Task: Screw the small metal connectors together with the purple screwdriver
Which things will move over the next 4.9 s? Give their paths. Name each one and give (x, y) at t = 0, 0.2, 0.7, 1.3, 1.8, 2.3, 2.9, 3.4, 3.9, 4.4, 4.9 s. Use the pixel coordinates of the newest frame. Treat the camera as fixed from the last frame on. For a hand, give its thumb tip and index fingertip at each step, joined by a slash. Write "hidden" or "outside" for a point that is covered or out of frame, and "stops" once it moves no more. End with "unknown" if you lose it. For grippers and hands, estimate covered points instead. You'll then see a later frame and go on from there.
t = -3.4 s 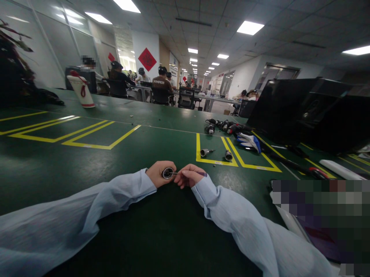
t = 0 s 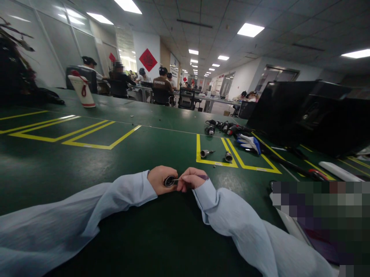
purple screwdriver: (191, 178) (189, 176) (193, 181) (196, 180) (194, 177) (189, 180) (244, 154) hidden hidden hidden (193, 180)
small metal connector: (169, 181) (168, 179) (166, 175) (167, 174) (168, 175) (176, 170) hidden hidden hidden hidden (236, 159)
small metal connector: (228, 157) (228, 157) (228, 157) (228, 157) (228, 157) (228, 157) (228, 157) (228, 157) (224, 158) (221, 158) (183, 176)
left hand: (178, 186)/(174, 185) (178, 185)/(174, 183) (176, 180)/(173, 180) (170, 174)/(172, 178) (174, 170)/(174, 176) (179, 173)/(184, 160) (182, 175)/(186, 168) (183, 176)/(187, 172) (182, 177)/(187, 172) (183, 177)/(187, 172) (178, 192)/(182, 174)
right hand: (183, 178)/(181, 180) (184, 177)/(182, 179) (183, 178)/(183, 181) (188, 175)/(187, 181) (184, 174)/(184, 177) (179, 177)/(181, 178) (240, 152)/(244, 150) unknown

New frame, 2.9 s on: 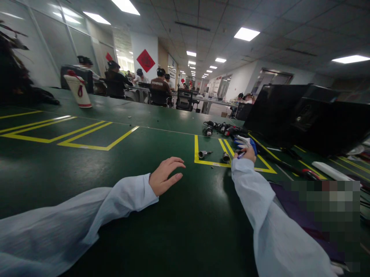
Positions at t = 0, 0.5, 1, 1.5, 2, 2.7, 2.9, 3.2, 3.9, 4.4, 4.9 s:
purple screwdriver: (240, 155) hidden hidden hidden (192, 180) (187, 202) (195, 196) (196, 193) (200, 189) (195, 193) (194, 195)
small metal connector: (225, 158) (225, 158) (221, 158) (219, 158) (183, 175) (175, 188) (174, 189) (176, 190) (170, 184) (173, 188) (173, 188)
left hand: (181, 175)/(185, 168) (182, 176)/(186, 172) (182, 177)/(186, 172) (182, 177)/(186, 172) (177, 191)/(182, 173) (171, 206)/(183, 202) (172, 205)/(182, 201) (172, 204)/(183, 205) (171, 188)/(174, 178) (173, 193)/(177, 182) (174, 193)/(178, 182)

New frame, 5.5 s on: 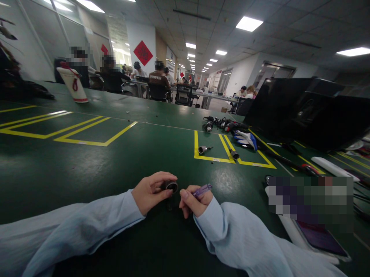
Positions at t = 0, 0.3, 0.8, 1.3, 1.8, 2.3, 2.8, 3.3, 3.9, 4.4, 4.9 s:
purple screwdriver: (194, 194) (194, 194) (195, 193) (192, 197) (187, 204) (195, 191) (193, 192) (194, 193) (192, 198) (192, 197) (189, 202)
left hand: (172, 192)/(177, 181) (172, 194)/(176, 182) (170, 189)/(173, 175) (172, 184)/(172, 173) (172, 182)/(171, 176) (171, 187)/(169, 180) (173, 191)/(171, 185) (172, 191)/(170, 185) (171, 191)/(170, 182) (170, 186)/(172, 173) (170, 185)/(172, 177)
right hand: (181, 191)/(180, 208) (181, 189)/(181, 207) (182, 185)/(181, 204) (179, 191)/(174, 197) (175, 197)/(170, 203) (181, 185)/(182, 203) (179, 187)/(178, 203) (180, 188)/(179, 206) (176, 194)/(177, 210) (179, 193)/(172, 198) (175, 198)/(169, 203)

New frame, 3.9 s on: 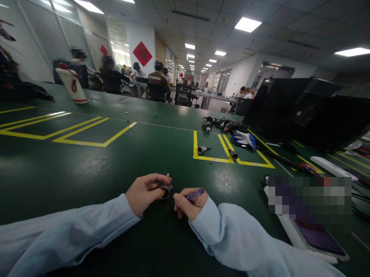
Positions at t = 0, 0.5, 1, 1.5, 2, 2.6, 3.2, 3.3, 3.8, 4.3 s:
purple screwdriver: (190, 198) (189, 197) (186, 202) (184, 204) (197, 187) (194, 191) (191, 185) (186, 186) (181, 180) (181, 182)
small metal connector: (165, 189) (166, 182) (168, 183) (168, 183) (168, 179) (168, 180) (170, 164) (170, 163) (171, 165) (170, 166)
left hand: (169, 192)/(169, 183) (169, 186)/(170, 173) (168, 186)/(170, 178) (167, 185)/(172, 178) (169, 182)/(170, 175) (169, 184)/(170, 175) (171, 168)/(172, 157) stops
right hand: (174, 195)/(175, 211) (177, 193)/(170, 198) (173, 198)/(167, 203) (172, 200)/(166, 204) (183, 182)/(195, 202) (180, 194)/(191, 211) (180, 180)/(176, 186) (175, 182)/(173, 185) (172, 176)/(171, 179) (171, 176)/(171, 180)

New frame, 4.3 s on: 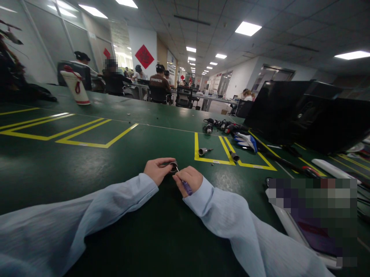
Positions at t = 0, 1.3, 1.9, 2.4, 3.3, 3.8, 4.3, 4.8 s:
purple screwdriver: (184, 182) (184, 182) (184, 182) (187, 182) (208, 153) (206, 155) (184, 187) (196, 179)
small metal connector: (173, 167) (173, 167) (173, 168) (172, 163) (153, 136) (150, 136) (146, 137) (146, 137)
small metal connector: (203, 152) (203, 152) (203, 152) (203, 152) (205, 151) (203, 154) (184, 173) (177, 192)
left hand: (175, 166)/(176, 159) (176, 166)/(176, 160) (175, 166)/(176, 160) (175, 162)/(175, 157) (154, 138)/(154, 133) (153, 141)/(149, 132) (173, 200)/(186, 190) (171, 198)/(182, 191)
right hand: (175, 177)/(174, 181) (175, 177)/(174, 181) (175, 178)/(174, 180) (177, 177)/(177, 183) (204, 157)/(203, 152) (199, 156)/(198, 151) (176, 190)/(173, 186) (189, 177)/(184, 175)

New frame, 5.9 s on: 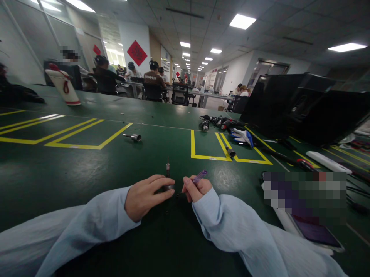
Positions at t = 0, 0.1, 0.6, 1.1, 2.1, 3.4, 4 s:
purple screwdriver: (194, 182) (193, 183) (193, 184) (191, 190) (180, 201) (180, 203) (181, 204)
left hand: (161, 193)/(174, 194) (162, 194)/(174, 195) (163, 186)/(170, 178) (169, 184)/(169, 169) (169, 181)/(170, 171) stops
right hand: (183, 177)/(182, 193) (183, 178)/(182, 194) (182, 178)/(181, 194) (181, 186)/(174, 189) (172, 195)/(167, 196) (172, 195)/(168, 198) (171, 199)/(167, 201)

